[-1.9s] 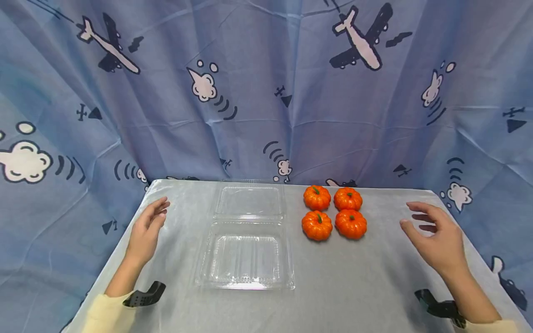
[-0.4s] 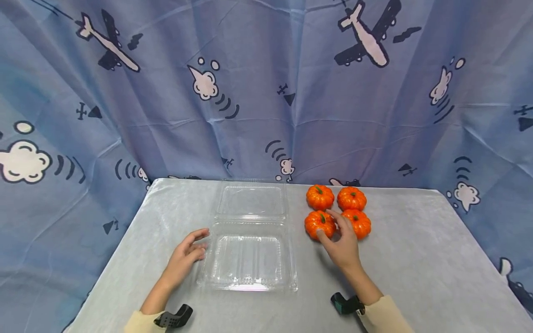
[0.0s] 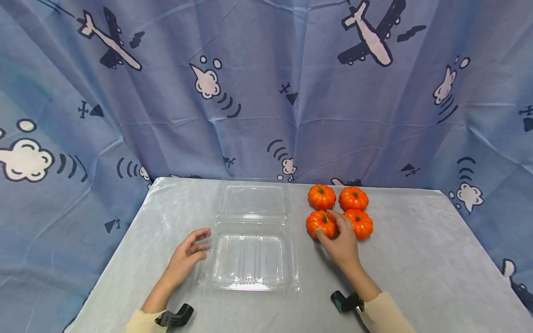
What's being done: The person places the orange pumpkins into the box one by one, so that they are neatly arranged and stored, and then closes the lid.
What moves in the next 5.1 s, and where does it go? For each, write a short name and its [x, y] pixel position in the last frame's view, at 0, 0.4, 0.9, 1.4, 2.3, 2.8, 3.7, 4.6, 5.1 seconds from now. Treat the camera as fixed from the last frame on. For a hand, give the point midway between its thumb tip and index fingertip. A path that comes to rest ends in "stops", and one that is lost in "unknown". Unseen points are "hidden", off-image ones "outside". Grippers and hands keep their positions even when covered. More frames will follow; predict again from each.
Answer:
small orange pumpkin: [321, 225] [321, 225] [320, 225] [318, 223] [297, 219] [273, 227] [243, 239] [230, 241] [230, 241]
right hand: [331, 220] [330, 221] [330, 221] [328, 220] [307, 216] [282, 224] [250, 237] [236, 239] [236, 239]

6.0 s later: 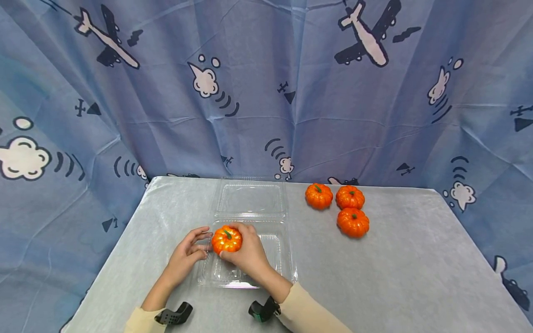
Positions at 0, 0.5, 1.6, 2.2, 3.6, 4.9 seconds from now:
right hand: [234, 239] [235, 239] [236, 239] [242, 235] [306, 222] [364, 211]

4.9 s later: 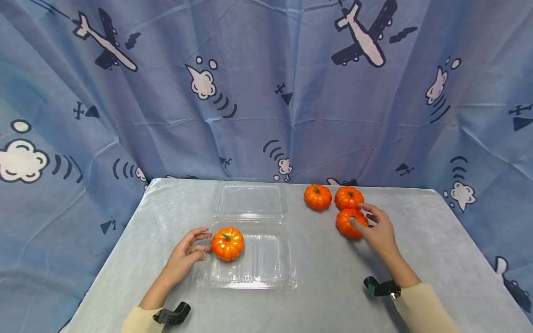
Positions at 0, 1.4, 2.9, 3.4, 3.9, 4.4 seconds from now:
small orange pumpkin: [351, 223] [352, 223] [312, 219] [285, 225] [271, 234] [264, 239]
right hand: [363, 211] [358, 218] [317, 216] [291, 223] [278, 232] [269, 237]

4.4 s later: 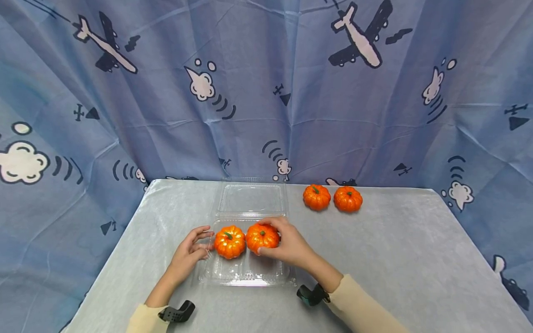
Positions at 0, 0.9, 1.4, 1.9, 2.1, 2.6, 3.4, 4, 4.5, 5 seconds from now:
right hand: [268, 237] [265, 239] [265, 239] [265, 240] [266, 240] [268, 239] [295, 212] [310, 200] [318, 195] [319, 193]

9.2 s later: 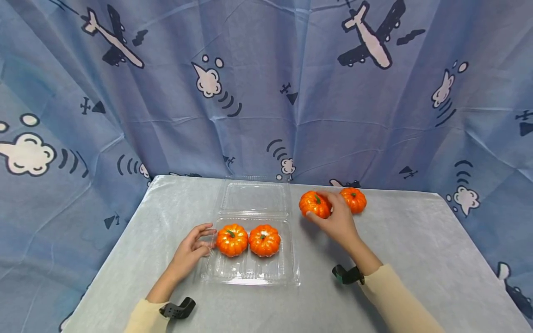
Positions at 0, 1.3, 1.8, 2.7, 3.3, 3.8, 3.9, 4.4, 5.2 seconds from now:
small orange pumpkin: [315, 205] [286, 236] [259, 252] [235, 262] stops
right hand: [321, 203] [291, 235] [263, 252] [240, 260] stops

